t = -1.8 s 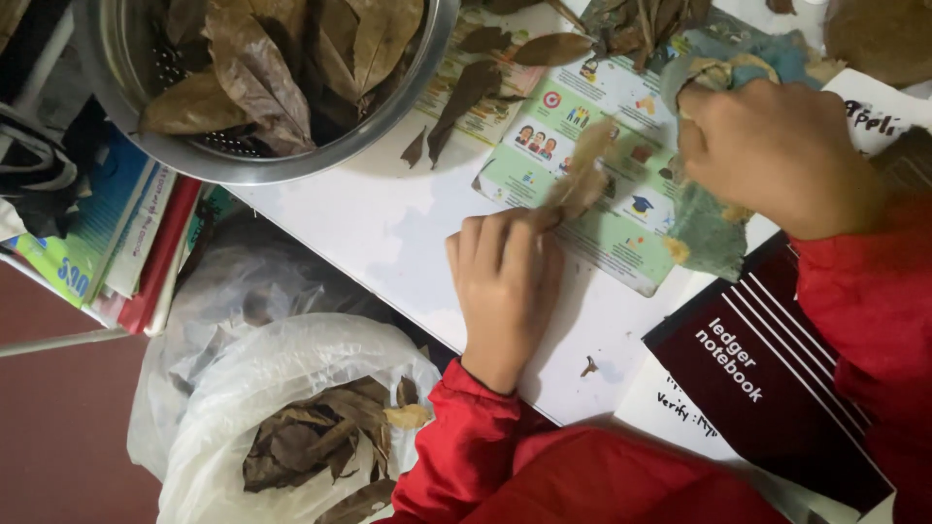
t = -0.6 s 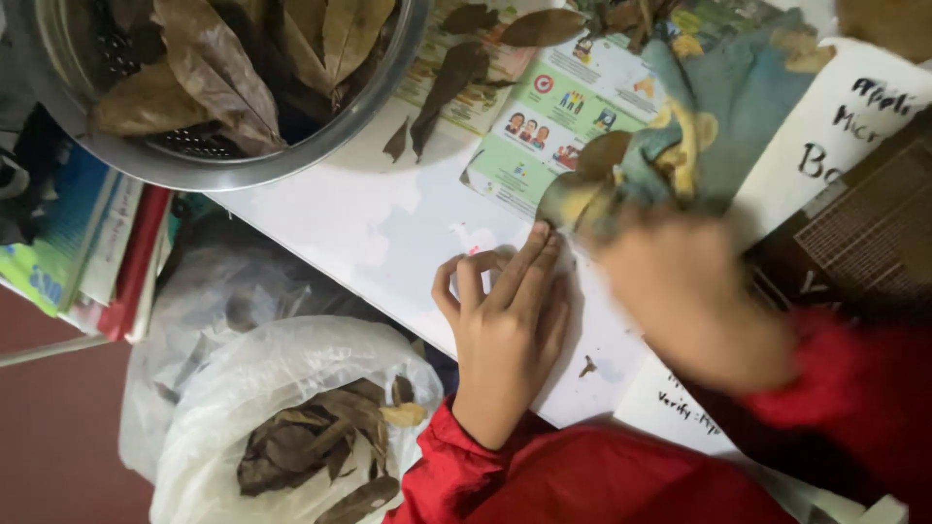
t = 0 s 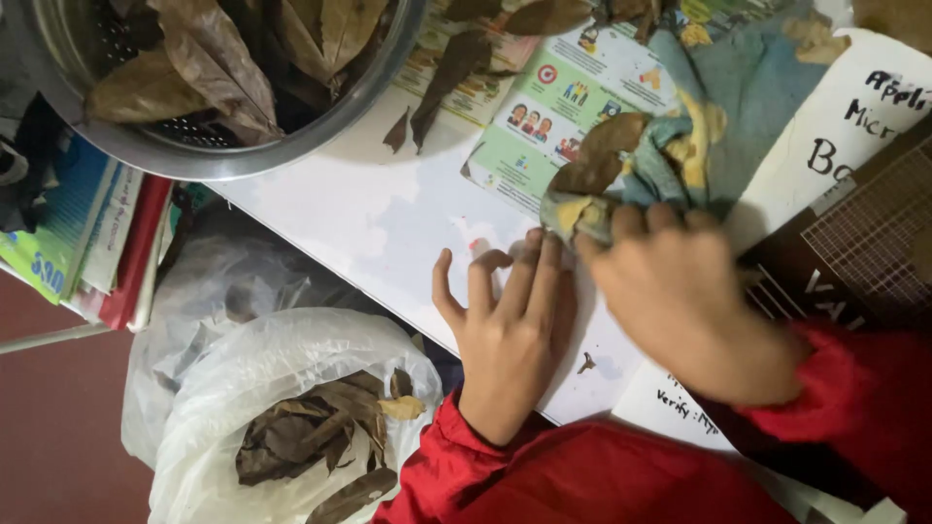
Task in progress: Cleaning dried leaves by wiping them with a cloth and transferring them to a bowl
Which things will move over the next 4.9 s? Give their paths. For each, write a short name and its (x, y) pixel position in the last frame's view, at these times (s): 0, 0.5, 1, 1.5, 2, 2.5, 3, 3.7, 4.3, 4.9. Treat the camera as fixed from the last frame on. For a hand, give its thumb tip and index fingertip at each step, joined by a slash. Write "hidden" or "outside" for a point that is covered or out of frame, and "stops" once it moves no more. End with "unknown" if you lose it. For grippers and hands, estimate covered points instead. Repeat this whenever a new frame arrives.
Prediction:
blue-green and yellow cloth: (692, 131) (705, 104) (706, 123) (716, 109) (733, 81) (730, 83) (733, 84) (727, 105) (713, 101) (708, 99)
golden-brown notched leaf: (597, 157) (580, 188) (600, 155) (570, 197) (565, 176) (307, 13) (305, 36) stops
small oval olive-brown leaf: (548, 16) (548, 16) (548, 16) (548, 16) (548, 16) (548, 16) outside (564, 183) (570, 142) (563, 154)
left hand: (555, 262)/(549, 232) (543, 256)/(543, 267) (551, 251)/(553, 232) (540, 233)/(550, 221) (514, 240)/(514, 224) (317, 44)/(293, 51) (584, 11)/(570, 5) (550, 219)/(565, 202) (542, 226)/(552, 208) (534, 219)/(546, 186)
right hand: (605, 243)/(610, 257) (625, 201)/(638, 183) (632, 230)/(623, 224) (638, 210)/(633, 214) (696, 155)/(675, 148) (685, 158)/(665, 138) (685, 157)/(672, 150) (635, 182)/(630, 194) (630, 193)/(626, 207) (657, 182)/(673, 185)

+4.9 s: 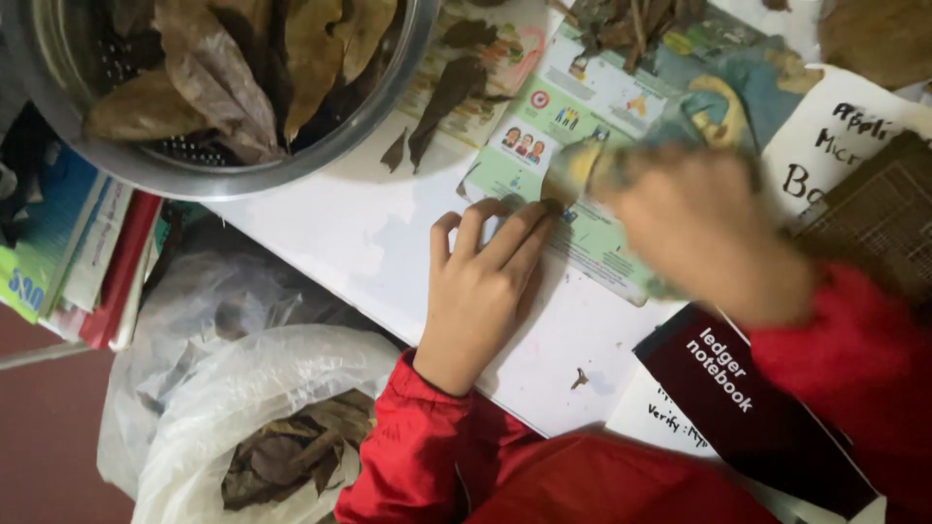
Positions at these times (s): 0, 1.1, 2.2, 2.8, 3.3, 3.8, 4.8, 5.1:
blue-green and yellow cloth: (696, 128) (702, 151) (708, 137) (693, 159) (695, 143) (693, 145) (708, 133) (713, 137)
small oval olive-brown leaf: (562, 178) (571, 201) (577, 214) (557, 218) (557, 217) (558, 212) (559, 203) (571, 217)
left hand: (535, 240)/(546, 209) (592, 227)/(566, 177) (558, 242)/(552, 252) (540, 229)/(535, 229) (550, 281)/(542, 255) (553, 277)/(543, 251) (538, 241)/(533, 258) (543, 238)/(521, 257)
right hand: (649, 204)/(664, 207) (655, 286)/(641, 285) (656, 201)/(653, 214) (621, 262)/(609, 264) (638, 236)/(628, 243) (607, 273)/(601, 273) (651, 197)/(651, 211) (651, 197)/(643, 206)

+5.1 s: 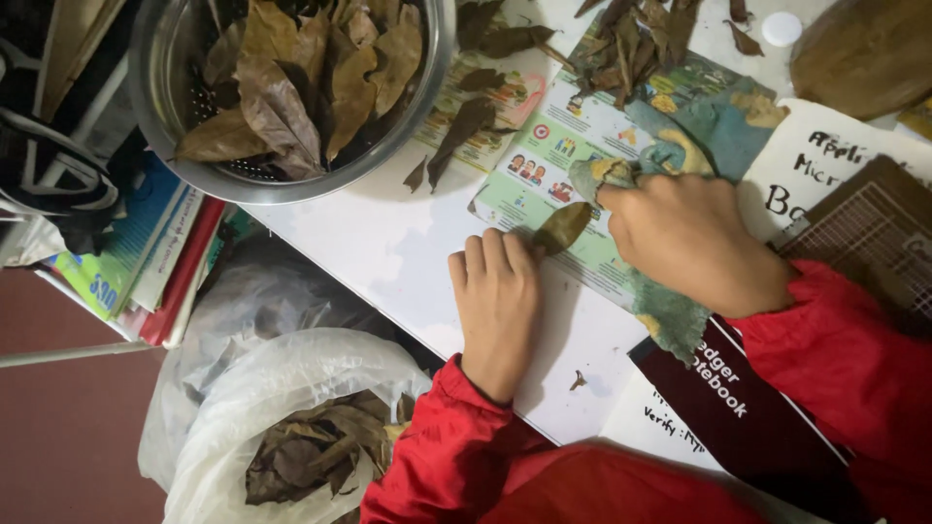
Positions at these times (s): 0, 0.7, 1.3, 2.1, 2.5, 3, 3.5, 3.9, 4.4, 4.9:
blue-green and yellow cloth: (681, 157) (689, 156) (694, 154) (691, 157) (680, 154) (678, 156) (671, 155) (677, 156) (672, 144) (664, 139)
small oval olive-brown leaf: (562, 229) (509, 223) (286, 90) stops
narrow folded gray-green leaf: (590, 58) (590, 58) (608, 59) (566, 158) (543, 181) (546, 185) (543, 191) (542, 181) (538, 191) (531, 194)
left hand: (535, 245)/(516, 261) (507, 219)/(507, 214) (593, 72)/(615, 49) (539, 165)/(548, 167) (535, 217)/(544, 201) (532, 216)/(542, 212) (521, 200)/(529, 193) (529, 201)/(527, 177) (535, 209)/(522, 175) (530, 200)/(520, 173)
right hand: (631, 210)/(627, 219) (624, 217)/(617, 218) (622, 215)/(622, 225) (626, 214)/(618, 216) (615, 215)/(608, 212) (604, 214)/(592, 218) (611, 202)/(594, 198) (595, 210)/(591, 218) (615, 187)/(600, 192) (590, 172)/(588, 170)

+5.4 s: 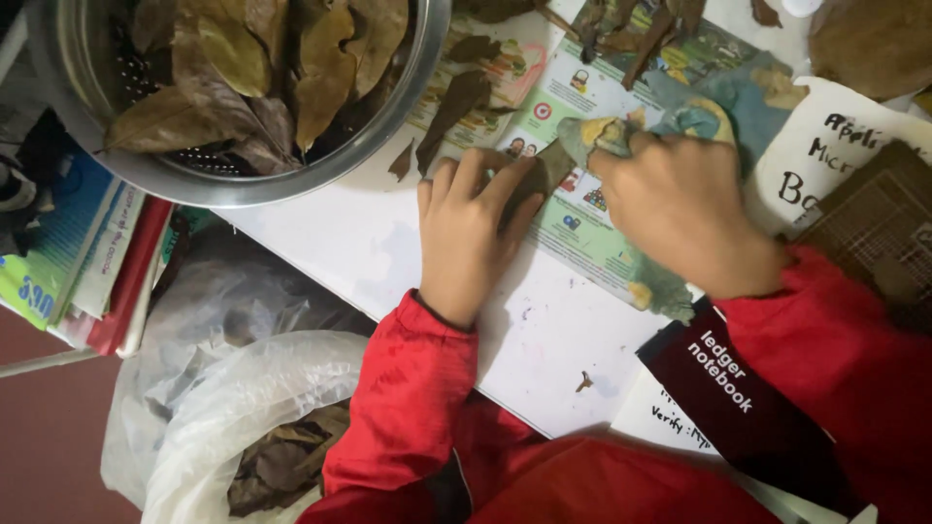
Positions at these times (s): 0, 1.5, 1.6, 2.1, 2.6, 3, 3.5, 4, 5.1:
blue-green and yellow cloth: (692, 124) (680, 155) (677, 153) (679, 146) (691, 142) (696, 136) (698, 139) (702, 145) (678, 135)
narrow folded gray-green leaf: (539, 175) (553, 220) (552, 216) (555, 222) (565, 219) (547, 227) (525, 159) (525, 196) (559, 205)
left hand: (538, 195)/(530, 160) (558, 242)/(566, 183) (556, 248)/(564, 175) (567, 263)/(562, 175) (570, 270)/(570, 161) (564, 273)/(549, 167) (512, 181)/(522, 145) (563, 232)/(543, 170) (551, 272)/(542, 237)
right hand: (622, 167)/(610, 170) (636, 237)/(640, 261) (617, 207)/(616, 222) (637, 213)/(623, 241) (631, 206)/(612, 218) (637, 196)/(640, 215) (640, 196)/(654, 222) (618, 203)/(612, 215) (614, 164)/(635, 194)

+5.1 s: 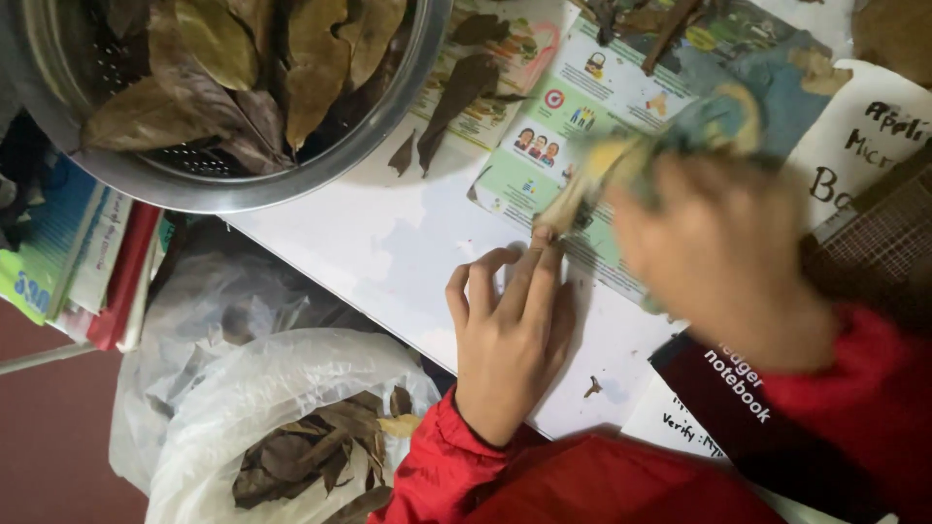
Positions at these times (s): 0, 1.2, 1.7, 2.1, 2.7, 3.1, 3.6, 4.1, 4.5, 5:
narrow folded gray-green leaf: (571, 201) (572, 182) (570, 183) (554, 210) (256, 2) (265, 43) stops
handful of dried leaves: hidden hidden hidden hidden hidden (312, 495) (312, 439) (306, 440) (303, 430) (305, 452)
left hand: (561, 278)/(553, 241) (564, 280)/(562, 259) (557, 274)/(560, 261) (561, 254)/(561, 232) (275, 176)/(286, 189) (346, 417)/(346, 422) (351, 414)/(250, 408) (304, 436)/(266, 412) (322, 423)/(258, 398) (287, 443)/(284, 415)
right hand: (633, 162)/(655, 195) (611, 258)/(607, 265) (600, 259)/(596, 266) (626, 183)/(627, 189) (629, 186)/(625, 184) (636, 183)/(634, 193) (629, 185)/(621, 185) stops

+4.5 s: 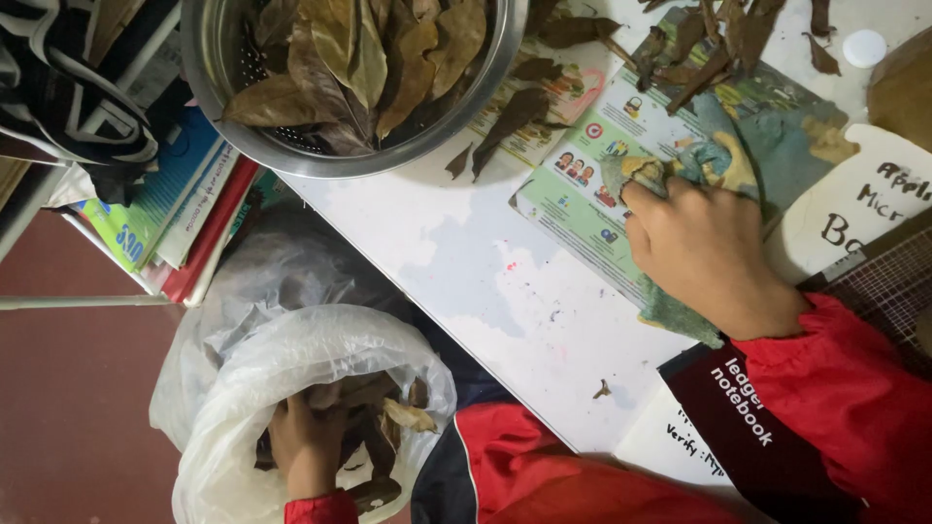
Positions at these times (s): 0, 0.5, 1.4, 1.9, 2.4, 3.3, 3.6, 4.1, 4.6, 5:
blue-green and yellow cloth: (711, 166) (709, 169) (701, 177) (699, 176) (695, 174) (808, 199) (844, 197) (819, 193) (805, 191) (807, 195)
handful of dried leaves: (323, 408) (323, 424) (331, 474) (289, 494) (208, 523) (748, 18) (766, 6) (864, 5) stops
large dark brown leaf: hidden hidden hidden hidden hidden outside outside (625, 1) (611, 16) outside
left hand: (341, 404)/(290, 370) (308, 413)/(311, 385) (309, 457)/(314, 432) (275, 495)/(267, 482) (174, 493)/(179, 456) (652, 19)/(614, 31) (674, 11)/outside outside outside (707, 2)/outside
right hand: (650, 205)/(641, 206) (649, 207)/(644, 207) (633, 207)/(633, 205) (641, 206)/(638, 207) (644, 206)/(631, 198) (841, 182)/(837, 184) (907, 190)/(925, 220) (859, 191)/(855, 193) (846, 188)/(832, 181) (844, 176)/(829, 156)

